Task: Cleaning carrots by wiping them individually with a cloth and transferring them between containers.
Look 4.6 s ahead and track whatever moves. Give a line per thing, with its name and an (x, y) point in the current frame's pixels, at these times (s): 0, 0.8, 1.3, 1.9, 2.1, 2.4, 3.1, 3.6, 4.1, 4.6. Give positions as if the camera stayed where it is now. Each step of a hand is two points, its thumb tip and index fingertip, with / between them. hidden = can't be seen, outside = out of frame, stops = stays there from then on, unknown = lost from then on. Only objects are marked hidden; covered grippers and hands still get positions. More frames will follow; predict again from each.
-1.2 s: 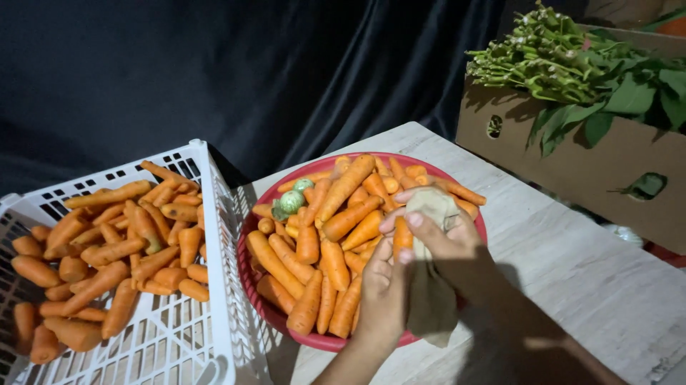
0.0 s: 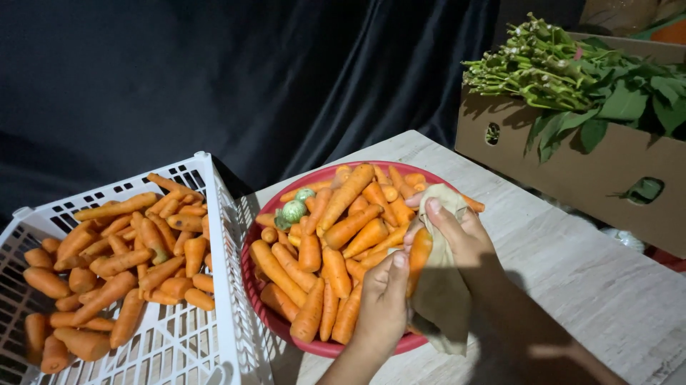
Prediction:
beige cloth: (443, 273) (456, 271) (449, 286) (454, 278) (457, 275) (456, 275) (459, 253) (467, 255) (447, 260) (425, 273)
orange carrot: (418, 260) (425, 265) (435, 270) (430, 249) (429, 256) (424, 255) (382, 231) hidden hidden hidden
left hand: (401, 253)/(426, 271) (440, 278)/(415, 255) (420, 261)/(401, 240) (441, 278)/(419, 237) (426, 276)/(427, 242) (409, 275)/(423, 243) (356, 243)/(378, 225) (302, 261)/(273, 224) (316, 264)/(278, 230) (319, 295)/(305, 239)
right hand: (433, 201)/(411, 206) (440, 199)/(419, 193) (424, 261)/(390, 211) (431, 204)/(414, 206) (438, 201)/(425, 211) (436, 206)/(421, 213) (479, 175)/(464, 174) (485, 168)/(469, 171) (467, 172)/(430, 184) (449, 187)/(394, 200)

